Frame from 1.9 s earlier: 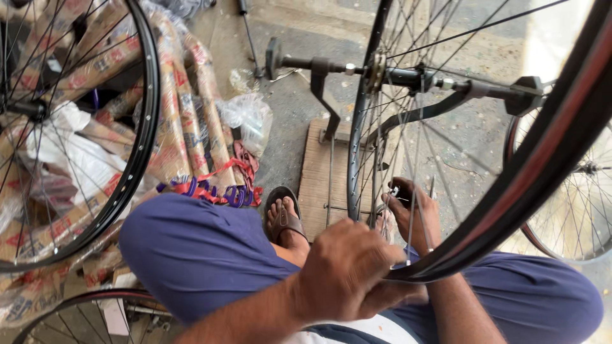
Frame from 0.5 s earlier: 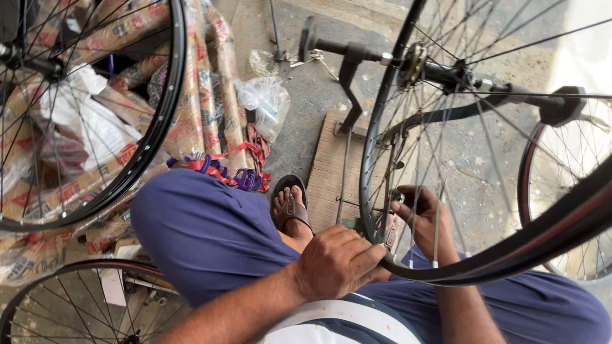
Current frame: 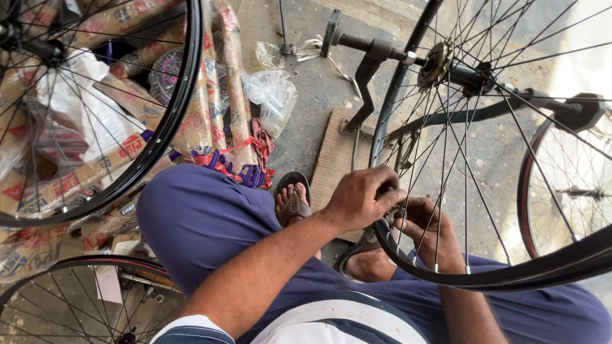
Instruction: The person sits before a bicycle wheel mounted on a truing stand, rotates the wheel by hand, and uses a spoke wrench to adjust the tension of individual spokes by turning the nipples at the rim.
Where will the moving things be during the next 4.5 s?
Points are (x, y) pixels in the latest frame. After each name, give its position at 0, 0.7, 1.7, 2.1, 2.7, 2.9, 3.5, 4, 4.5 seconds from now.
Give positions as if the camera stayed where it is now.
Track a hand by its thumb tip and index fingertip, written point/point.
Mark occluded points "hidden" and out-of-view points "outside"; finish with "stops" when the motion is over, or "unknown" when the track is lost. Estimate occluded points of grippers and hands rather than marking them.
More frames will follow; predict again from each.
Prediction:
small round silver spoke wrench: (397, 214) (401, 216) (401, 214) (409, 235) (421, 219) (399, 210) (397, 221) (400, 213) (402, 216)
left hand: (402, 192)/(391, 187) (405, 214)/(400, 202) (416, 224)/(394, 206) (409, 243)/(423, 233) (403, 195)/(400, 192) (403, 199)/(401, 193) (397, 227)/(414, 216) (417, 225)/(401, 206) (414, 221)/(398, 204)
right hand: (398, 223)/(398, 204) (403, 226)/(399, 215) (397, 254)/(401, 238) (423, 273)/(428, 258) (421, 224)/(418, 206) (399, 218)/(402, 200) (404, 243)/(408, 229) (400, 253)/(404, 238) (400, 254)/(403, 239)

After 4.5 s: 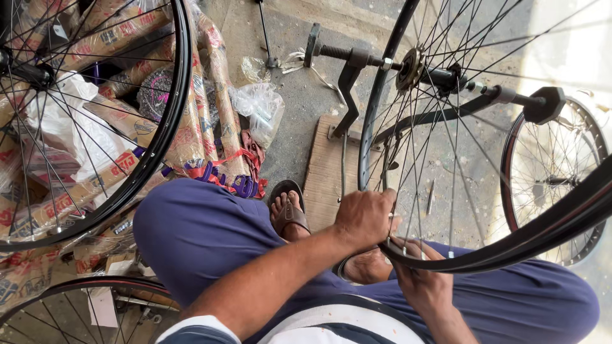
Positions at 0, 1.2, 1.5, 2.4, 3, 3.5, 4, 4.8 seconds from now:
black bicycle wheel with red rim tape and sprocket: (437, 77) (426, 79) (423, 77) (428, 77) (425, 78) (431, 77) (418, 78) (433, 74)
small round silver spoke wrench: (392, 216) (361, 207) (369, 200) (369, 204) (371, 198) (368, 194) (368, 202) (397, 233)
left hand: (404, 220)/(387, 206) (376, 271)/(364, 243) (369, 262)/(369, 244) (375, 260)/(374, 248) (371, 259)/(375, 237) (388, 274)/(392, 245) (369, 202)/(367, 186) (393, 225)/(408, 224)
right hand: (393, 253)/(394, 238) (364, 215)/(356, 201) (374, 204)/(368, 190) (363, 208)/(371, 196) (374, 204)/(370, 195) (366, 192)/(361, 184) (372, 207)/(374, 195) (416, 261)/(417, 247)

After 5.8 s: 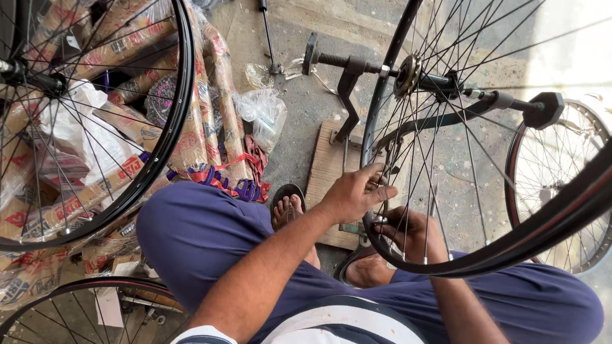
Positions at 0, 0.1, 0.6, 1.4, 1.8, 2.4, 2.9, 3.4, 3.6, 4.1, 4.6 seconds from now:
black bicycle wheel with red rim tape and sprocket: (435, 84) (436, 84) (436, 85) (435, 85) (435, 85) (419, 87) (409, 87) (420, 87) (416, 86) stops
small round silver spoke wrench: (380, 220) (388, 210) (388, 214) (387, 212) (400, 198) (364, 206) (360, 204) (383, 243) (366, 220) (370, 203) (365, 207)
left hand: (395, 193)/(383, 169) (395, 192)/(383, 167) (401, 200)/(387, 174) (401, 201)/(387, 174) (395, 196)/(382, 169) (377, 183)/(366, 156) (373, 184)/(364, 157) (386, 198)/(382, 188) (382, 191)/(376, 173) (376, 187)/(370, 163) (377, 188)/(367, 160)
right hand: (381, 230)/(387, 220) (388, 217)/(390, 207) (384, 213)/(380, 202) (368, 213)/(374, 206) (398, 205)/(400, 195) (374, 216)/(367, 202) (352, 208)/(360, 205) (397, 250)/(375, 233) (358, 233)/(364, 221) (369, 205)/(375, 198) (370, 206)/(371, 194)

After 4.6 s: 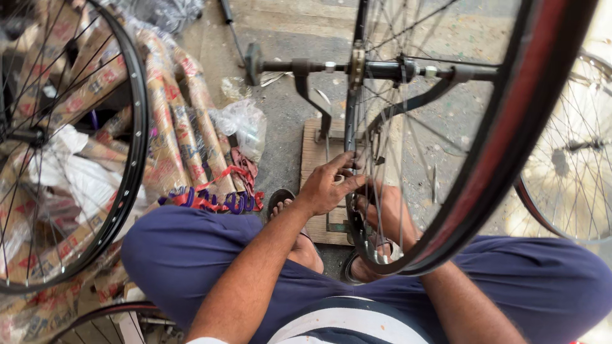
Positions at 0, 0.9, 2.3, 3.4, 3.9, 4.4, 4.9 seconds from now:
black bicycle wheel with red rim tape and sprocket: (384, 70) (404, 65) (405, 63) (402, 64) (397, 68) (385, 75) (387, 68)
small round silver spoke wrench: (359, 201) (361, 195) (371, 208) (373, 206) hidden hidden hidden
left hand: (364, 181)/(354, 153) (359, 198)/(356, 185) (375, 183)/(365, 181) (377, 178)/(364, 155) (387, 201)/(373, 165) (370, 195)/(360, 164) (378, 252)/(368, 237)
right hand: (362, 199)/(363, 187) (361, 202)/(368, 193) (374, 209)/(371, 204) (378, 209)/(374, 197) (376, 195)/(374, 185) (356, 198)/(350, 181) (372, 181)/(376, 175)

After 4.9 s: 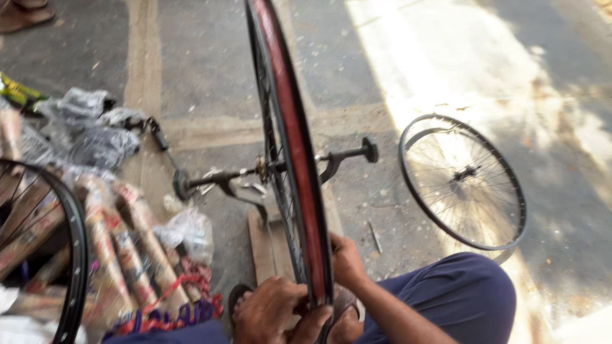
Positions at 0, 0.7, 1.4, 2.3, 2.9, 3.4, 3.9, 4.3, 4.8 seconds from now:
black bicycle wheel with red rim tape and sprocket: (285, 165) (285, 165) (287, 166) (286, 166) (284, 165) (304, 157) (305, 155) (302, 155) (308, 152)
small round silver spoke wrench: hidden hidden hidden hidden (318, 265) (319, 276) (319, 278) (319, 280) (315, 266)
left hand: (323, 309)/(311, 298) (310, 329)/(305, 310) (313, 333)/(307, 311) (316, 335)/(308, 312) (307, 297)/(303, 289) (316, 260)/(312, 257) (324, 290)/(323, 277) (327, 293)/(324, 281) (331, 271)/(312, 251)
right hand: (319, 250)/(320, 243) (320, 253)/(322, 242) (323, 248)/(331, 243) (320, 246)/(329, 241) (319, 265)/(321, 255) (320, 285)/(319, 276) (339, 316)/(336, 294) (345, 314)/(339, 295) (328, 273)/(320, 265)

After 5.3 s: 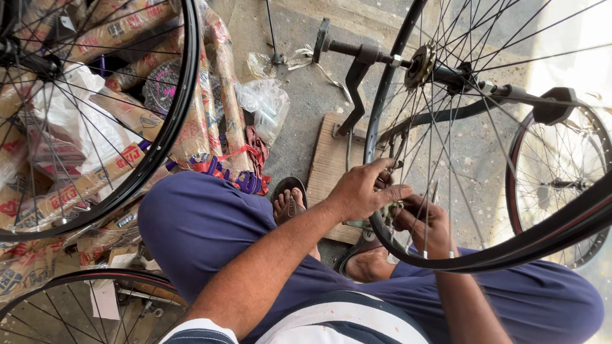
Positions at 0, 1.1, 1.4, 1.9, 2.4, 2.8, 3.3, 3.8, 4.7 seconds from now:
small round silver spoke wrench: (395, 210) (387, 208) (386, 219) (405, 229) (385, 208) (382, 206) (382, 210) (379, 202) (380, 202)
left hand: (409, 194)/(389, 163) (405, 193)/(387, 163) (407, 194)/(391, 170) (420, 196)/(405, 180) (397, 180)/(374, 148) (399, 193)/(378, 157) (400, 195)/(380, 158) (397, 194)/(377, 154) (385, 189)/(383, 182)
right hand: (395, 208)/(392, 201) (378, 212)/(390, 210) (390, 209)/(386, 202) (412, 236)/(402, 217) (392, 212)/(385, 200) (387, 203)/(384, 196) (380, 207)/(379, 203) (374, 210)/(380, 204) (385, 206)/(387, 195)

